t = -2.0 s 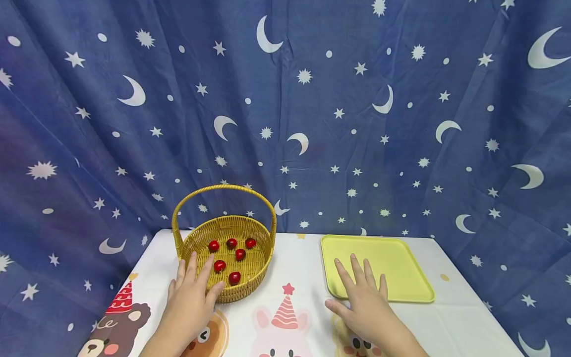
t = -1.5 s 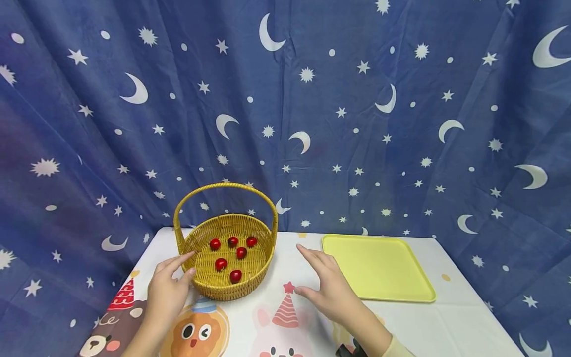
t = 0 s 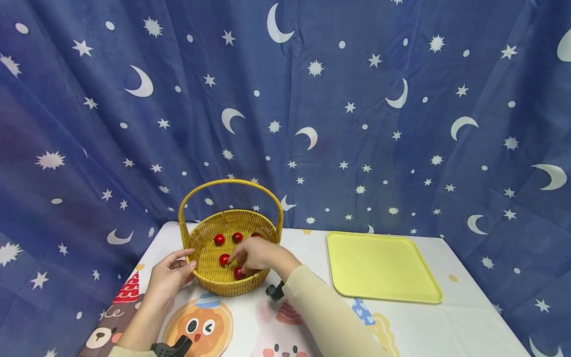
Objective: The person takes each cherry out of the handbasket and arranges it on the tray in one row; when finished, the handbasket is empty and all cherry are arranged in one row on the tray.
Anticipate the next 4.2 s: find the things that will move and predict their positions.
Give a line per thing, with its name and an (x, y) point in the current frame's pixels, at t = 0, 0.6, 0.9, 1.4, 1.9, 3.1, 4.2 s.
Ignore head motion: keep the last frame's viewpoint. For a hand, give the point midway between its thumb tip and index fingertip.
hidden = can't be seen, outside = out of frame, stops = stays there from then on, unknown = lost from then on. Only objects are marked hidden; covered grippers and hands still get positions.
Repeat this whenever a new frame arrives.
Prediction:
red cherry: (239, 273) (233, 270) (232, 257) (266, 253) (329, 259) (337, 263) (337, 264)
right hand: (236, 268) (231, 272) (230, 259) (264, 255) (326, 260) (335, 264) (274, 262)

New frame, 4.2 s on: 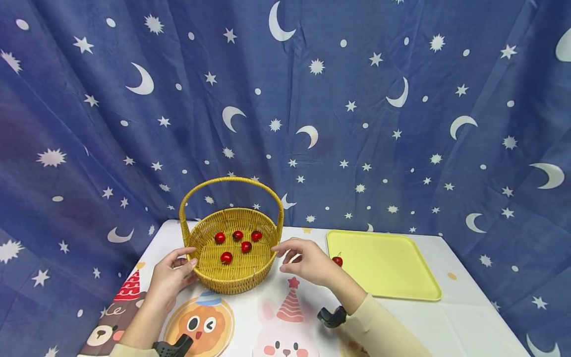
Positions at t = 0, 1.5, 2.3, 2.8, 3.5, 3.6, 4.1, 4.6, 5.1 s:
red cherry: (227, 258) (225, 260) (259, 258) (321, 257) (352, 264) stops
right hand: (275, 260) (222, 263) (255, 262) (317, 260) (349, 266) (349, 265) (348, 264) (340, 255) (271, 248)

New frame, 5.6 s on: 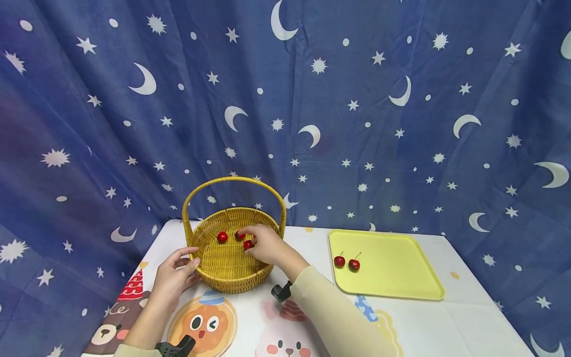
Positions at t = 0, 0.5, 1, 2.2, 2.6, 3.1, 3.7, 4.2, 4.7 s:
red cherry: (248, 245) (246, 252) (244, 244) (356, 261) (370, 262) (370, 266) stops
right hand: (241, 244) (246, 255) (239, 247) (352, 262) (366, 263) (366, 266) (370, 261) (326, 256) (269, 244)

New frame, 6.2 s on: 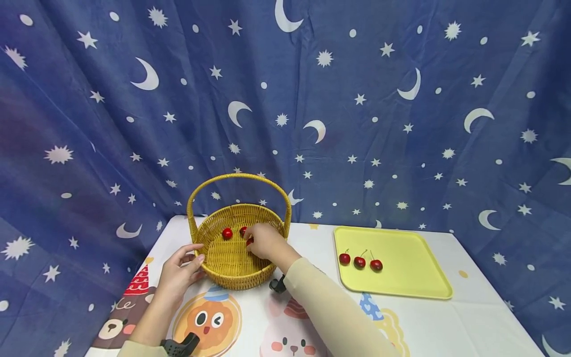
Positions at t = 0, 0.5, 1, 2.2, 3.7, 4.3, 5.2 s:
red cherry: (250, 241) (261, 236) (334, 247) (393, 267) hidden (393, 266) (393, 266)
right hand: (246, 244) (256, 237) (330, 248) (388, 266) (380, 254) (294, 251) (244, 232)

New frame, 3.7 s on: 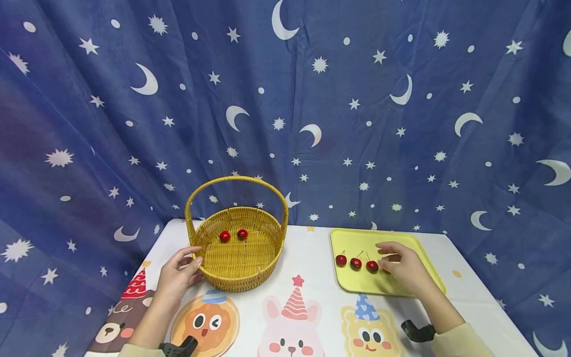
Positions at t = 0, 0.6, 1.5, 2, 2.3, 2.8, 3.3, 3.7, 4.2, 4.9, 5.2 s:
red cherry: (242, 234) (242, 234) (242, 234) (241, 237) (240, 246) (233, 239) (270, 251) (331, 264) (392, 261) (402, 269) (402, 269)
right hand: (376, 255) (291, 252) (241, 234) (240, 241) (237, 250) (231, 242) (268, 254) (328, 266) (388, 263) (400, 269) (400, 269)

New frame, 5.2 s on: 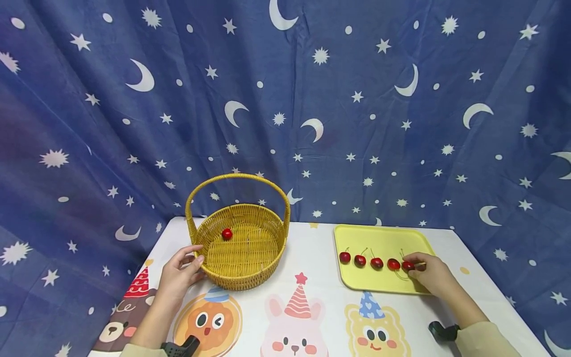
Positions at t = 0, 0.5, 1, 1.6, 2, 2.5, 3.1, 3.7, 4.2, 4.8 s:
red cherry: (227, 234) (227, 234) (227, 234) (227, 234) (227, 234) (227, 234) (213, 256) (213, 265) (218, 259) (257, 250)
right hand: (406, 266) (408, 263) (365, 254) (269, 246) (237, 237) (230, 236) (219, 252) (214, 267) (216, 263) (255, 252)

